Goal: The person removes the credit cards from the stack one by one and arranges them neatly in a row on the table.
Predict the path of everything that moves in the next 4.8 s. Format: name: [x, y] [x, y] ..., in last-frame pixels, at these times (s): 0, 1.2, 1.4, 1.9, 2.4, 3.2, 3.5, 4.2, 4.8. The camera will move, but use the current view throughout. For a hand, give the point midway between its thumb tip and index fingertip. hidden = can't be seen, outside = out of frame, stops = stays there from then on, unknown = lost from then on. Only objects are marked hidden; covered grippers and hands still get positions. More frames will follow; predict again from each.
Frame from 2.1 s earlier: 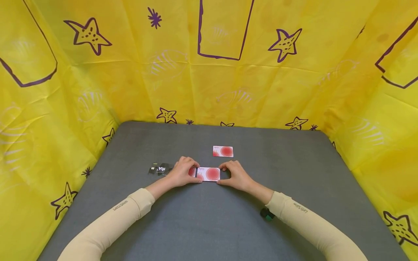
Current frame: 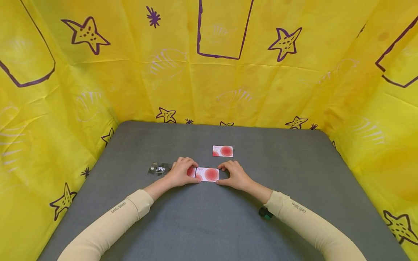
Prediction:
left hand: [197, 175] [200, 176] [202, 176] [211, 173] [215, 165] [213, 156] [213, 154] stops
right hand: [215, 177] [215, 176] [216, 176] [220, 173] [227, 167] [232, 159] [232, 156] [230, 154] [229, 153]

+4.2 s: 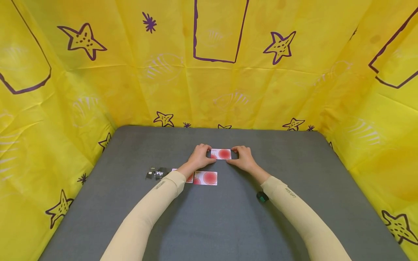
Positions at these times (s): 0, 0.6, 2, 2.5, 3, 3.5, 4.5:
red and white card: [221, 154] [221, 154] [221, 153] [220, 153] [221, 153] [222, 155] [224, 163]
left hand: [211, 156] [211, 155] [211, 155] [211, 154] [212, 154] [213, 156] [215, 164]
right hand: [228, 156] [227, 156] [226, 155] [226, 154] [227, 155] [228, 158] [231, 166]

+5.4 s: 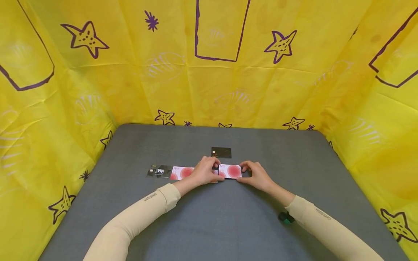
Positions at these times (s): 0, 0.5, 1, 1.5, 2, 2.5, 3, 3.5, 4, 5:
left hand: [220, 173] [220, 176] [220, 178] [219, 178] [219, 178] [219, 179] [219, 178] [217, 173] [216, 169] [211, 158]
right hand: [237, 175] [237, 178] [237, 180] [237, 180] [237, 180] [236, 180] [234, 176] [232, 172] [230, 168] [229, 159]

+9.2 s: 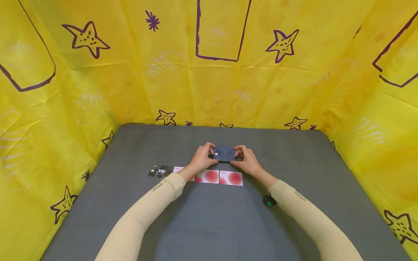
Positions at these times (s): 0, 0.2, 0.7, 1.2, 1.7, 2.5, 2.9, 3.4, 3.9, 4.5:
plain black chip card: [224, 154] [225, 155] [227, 158] [229, 165] [231, 169] [237, 177] [244, 178] [251, 178] [255, 179] [255, 179]
left hand: [214, 155] [215, 156] [216, 160] [218, 166] [220, 171] [226, 179] [233, 180] [241, 180] [245, 181] [244, 181]
right hand: [231, 156] [232, 158] [234, 161] [237, 167] [239, 171] [245, 180] [251, 182] [258, 182] [263, 182] [263, 182]

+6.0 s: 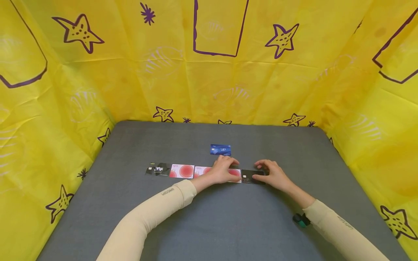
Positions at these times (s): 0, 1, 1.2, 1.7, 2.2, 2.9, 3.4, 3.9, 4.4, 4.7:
left hand: [238, 173] [217, 162] [214, 159] [208, 154] [209, 151] stops
right hand: [252, 172] [231, 161] [229, 159] [226, 154] [226, 151] stops

